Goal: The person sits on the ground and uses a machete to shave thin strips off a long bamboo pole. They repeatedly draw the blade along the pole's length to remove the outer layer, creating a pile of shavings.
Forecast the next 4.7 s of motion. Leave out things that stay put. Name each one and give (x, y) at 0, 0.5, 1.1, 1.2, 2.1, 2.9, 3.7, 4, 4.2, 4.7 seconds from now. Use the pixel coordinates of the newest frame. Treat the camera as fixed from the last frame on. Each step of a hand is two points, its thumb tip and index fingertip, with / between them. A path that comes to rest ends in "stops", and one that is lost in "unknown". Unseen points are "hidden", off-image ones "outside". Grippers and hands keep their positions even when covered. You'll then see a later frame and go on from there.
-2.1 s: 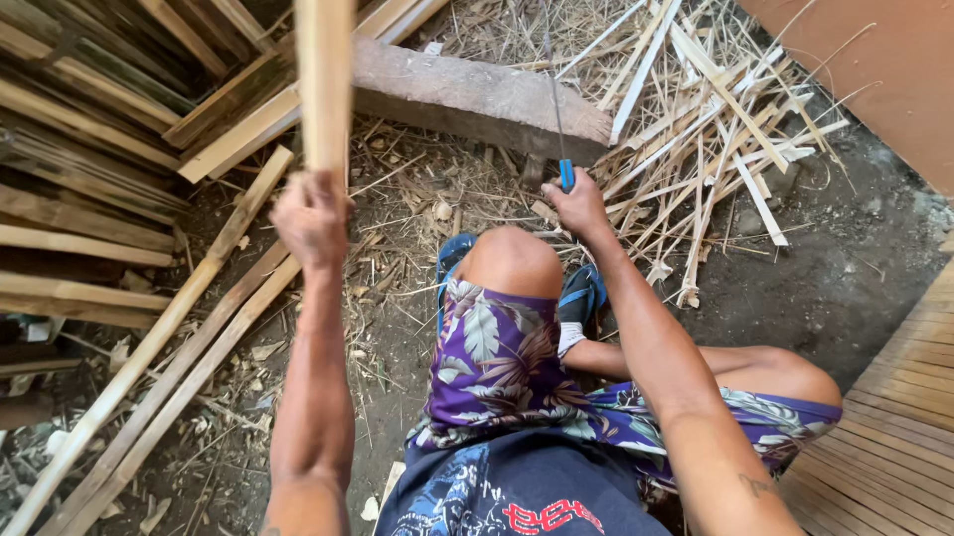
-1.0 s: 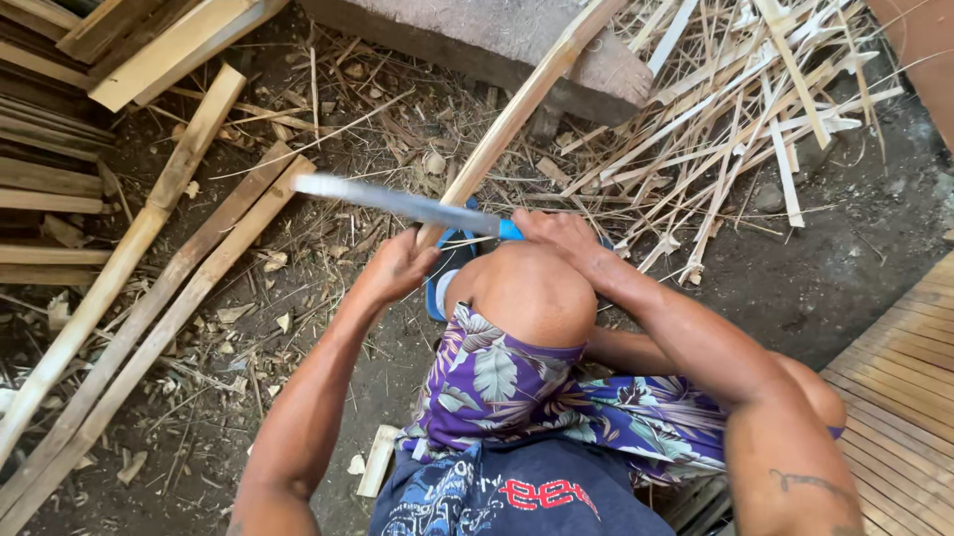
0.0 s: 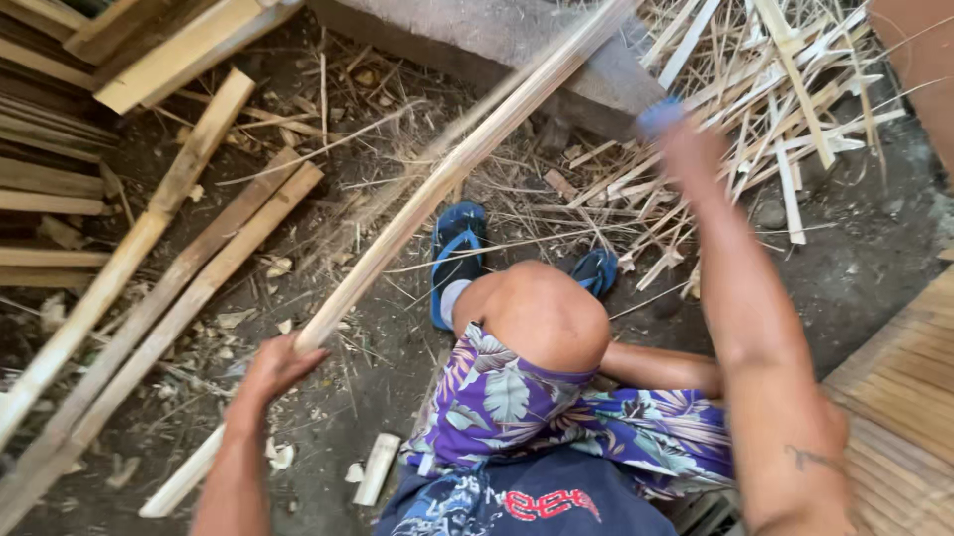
machete with blue handle: (623, 74) (417, 236) (560, 127) (618, 94) (662, 65) (423, 229) (570, 96) (541, 105) (434, 211) (444, 207)
long pale bamboo slat: (395, 241) (431, 221) (426, 236) (420, 241) (399, 245) (424, 219) (400, 243) (398, 234) (408, 232) (428, 237)
left hand: (328, 355)/(320, 351) (398, 269)/(388, 266) (397, 267)/(394, 253) (397, 269)/(395, 254) (330, 323)/(325, 310) (402, 258)/(396, 250) (354, 315)/(352, 287) (370, 276)/(363, 264) (389, 265)/(379, 259) (416, 271)/(410, 263)
right hand: (653, 130)/(662, 139) (503, 264)/(519, 243) (584, 180)/(605, 179) (612, 158)/(627, 170) (673, 114)/(687, 134) (501, 273)/(526, 251) (589, 160)/(612, 155) (566, 167)/(598, 164) (512, 251)/(537, 227) (518, 251)/(539, 227)

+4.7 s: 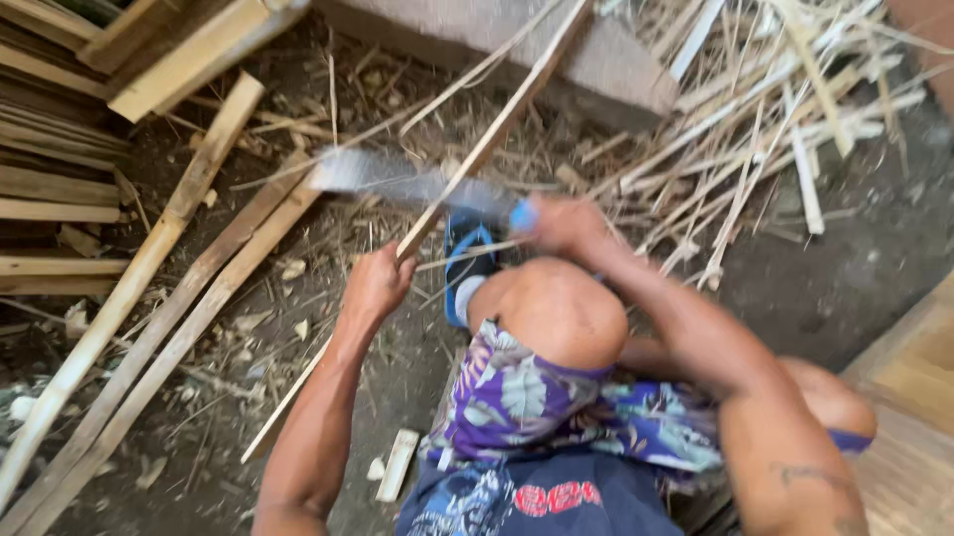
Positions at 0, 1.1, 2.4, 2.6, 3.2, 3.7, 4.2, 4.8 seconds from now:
machete with blue handle: (440, 192) (613, 30) (468, 158) (652, 36) (444, 207) (693, 30) (457, 160) (650, 61)
long pale bamboo slat: (425, 223) (414, 241) (414, 223) (405, 242) (401, 258) (364, 270) (381, 265) (376, 262)
left hand: (414, 259)/(408, 251) (363, 327)/(353, 322) (449, 209)/(448, 205) (390, 273)/(393, 264) (384, 286)/(393, 281) (289, 379)/(292, 372) (395, 250)/(393, 241) (345, 317)/(340, 287)
right hand: (517, 233)/(538, 207) (614, 94)/(644, 94) (548, 155)/(553, 176) (649, 91)/(684, 90) (530, 218)/(551, 191) (699, 92)/(720, 91) (517, 219)/(541, 206) (641, 112)/(635, 116)

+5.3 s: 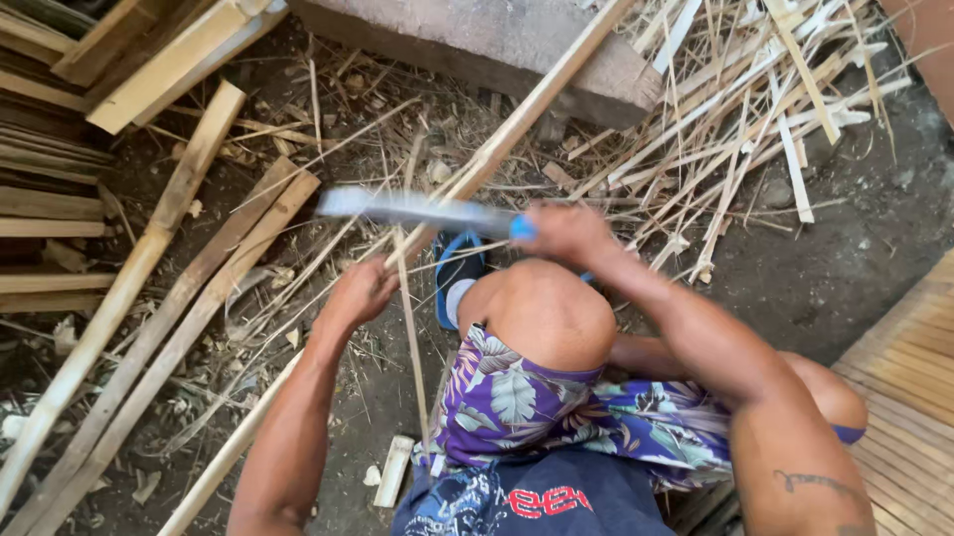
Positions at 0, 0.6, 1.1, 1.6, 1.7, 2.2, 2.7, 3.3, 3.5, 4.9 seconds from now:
machete with blue handle: (440, 213) (632, 54) (605, 58) (734, 31) (625, 60) (569, 72) (663, 39) (628, 46) (594, 58) (594, 126)
left hand: (403, 275)/(394, 278) (371, 317)/(357, 294) (382, 284)/(379, 273) (347, 328)/(343, 309) (359, 306)/(363, 274) (365, 285)/(373, 260) (346, 330)/(337, 313) (360, 327)/(356, 320) (372, 234)/(384, 232) unknown
right hand: (520, 237)/(538, 205) (633, 104)/(659, 113) (625, 123)/(651, 125) (716, 72)/(714, 108) (639, 126)/(655, 130) (588, 144)/(614, 150) (656, 92)/(676, 107) (633, 97)/(656, 110) (602, 106)/(625, 116) (592, 224)/(598, 220)

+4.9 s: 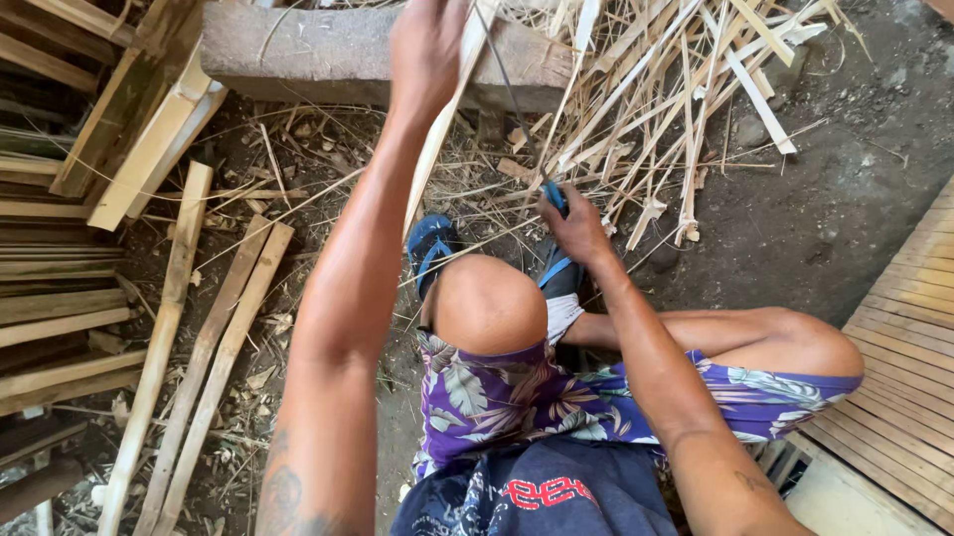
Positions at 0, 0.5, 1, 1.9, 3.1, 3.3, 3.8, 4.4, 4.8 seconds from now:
machete with blue handle: (517, 112) (604, 108) (740, 115) (577, 102) (591, 108) (590, 93) (540, 74) (512, 43) (462, 86)
long pale bamboo slat: hidden (427, 158) (427, 158) (427, 158) (416, 181) (414, 184) (388, 233) (387, 266) (390, 266)
right hand: (540, 205)/(549, 200) (596, 191)/(587, 198) (698, 181)/(670, 184) (562, 185)/(564, 182) (599, 191)/(584, 194) (626, 163)/(618, 166) (556, 152)/(572, 151) (517, 114)/(548, 110) (519, 138)/(551, 129)

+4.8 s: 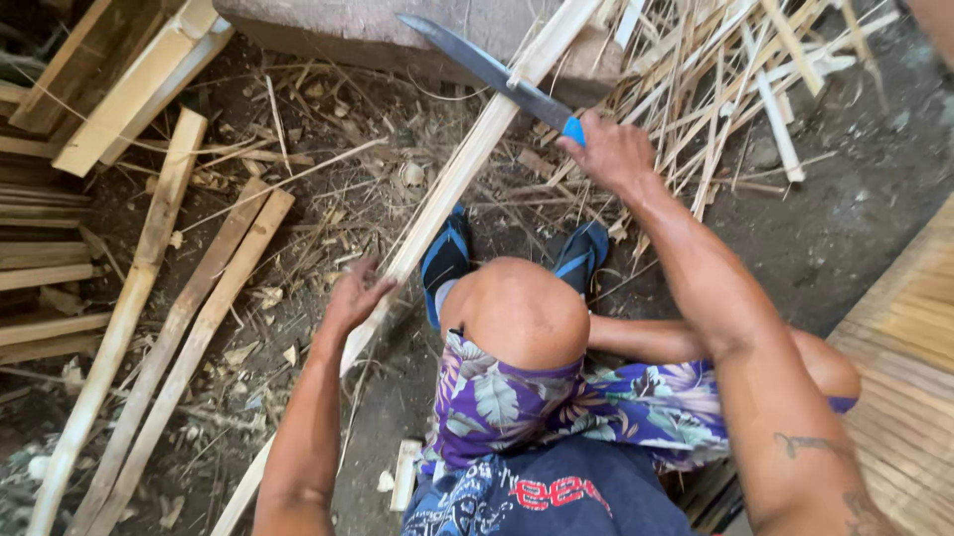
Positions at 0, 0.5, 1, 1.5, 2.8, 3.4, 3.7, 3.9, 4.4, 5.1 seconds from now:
machete with blue handle: (504, 80) (510, 86) (436, 177) (572, 44) (466, 113) (425, 189) (659, 6) (490, 86) (608, 38) (473, 95)
long pale bamboo slat: (402, 261) (427, 240) (433, 246) (412, 268) (390, 272) (393, 278) (400, 271) (397, 270) (394, 268) (405, 271)
left hand: (395, 282)/(380, 266) (458, 196)/(448, 183) (448, 217)/(449, 231) (404, 277)/(408, 290) (403, 271)/(392, 264) (405, 280)/(398, 260) (405, 283)/(401, 256) (405, 278)/(397, 257) (413, 279)/(384, 248) (441, 244)/(417, 235)
right hand: (557, 144)/(590, 137) (545, 169)/(564, 150) (523, 177)/(549, 157) (590, 111)/(612, 115) (542, 186)/(561, 162) (515, 223)/(541, 206) (638, 68)/(656, 85) (541, 168)/(566, 160) (618, 99)/(640, 97) (538, 174)/(566, 162)

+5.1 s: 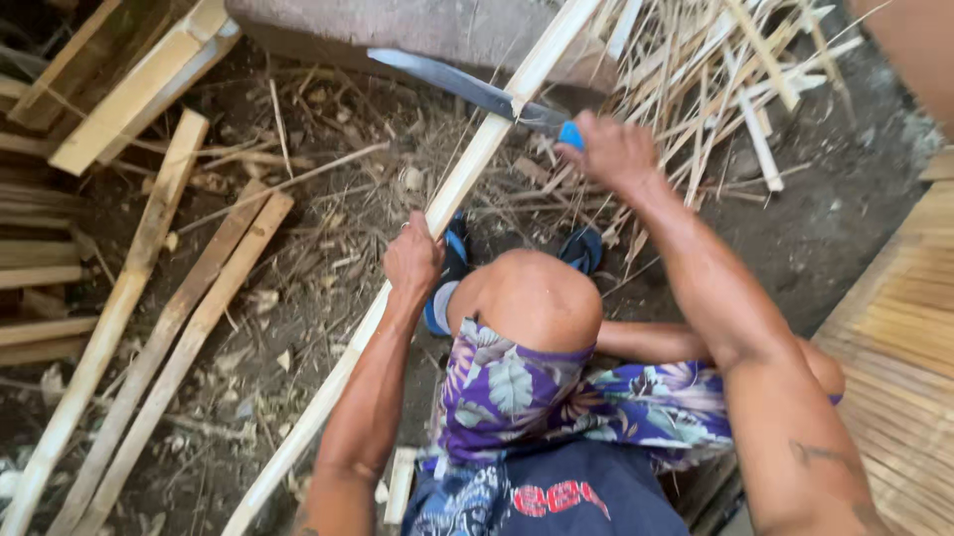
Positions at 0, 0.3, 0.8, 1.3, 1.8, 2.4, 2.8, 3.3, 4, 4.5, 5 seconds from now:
machete with blue handle: (484, 95) (538, 43) outside (448, 189) (410, 231) (435, 228) (558, 51) outside (522, 49) (408, 164) (490, 150)
long pale bamboo slat: (410, 261) (424, 251) (400, 279) (394, 266) (388, 273) (375, 286) (370, 274) (372, 280) (280, 407) (83, 454) (85, 407)
left hand: (444, 239)/(420, 229) (444, 245)/(422, 235) (396, 304)/(375, 282) (405, 261)/(399, 252) (402, 273)/(407, 264) (399, 269)/(404, 262) (394, 269)/(404, 263) (399, 268)/(408, 256) (381, 311)/(368, 278) (199, 390)/(161, 362) (352, 352)/(350, 345)
right hand: (543, 173)/(569, 164) (575, 123)/(599, 116) (743, 11)/(746, 32) (536, 203)/(556, 185) (496, 248)/(517, 220) (514, 235)/(534, 214) (580, 129)/(602, 121) (669, 33)/(676, 58) (553, 150)/(586, 128) (481, 248)/(493, 262) (551, 247)/(558, 258)

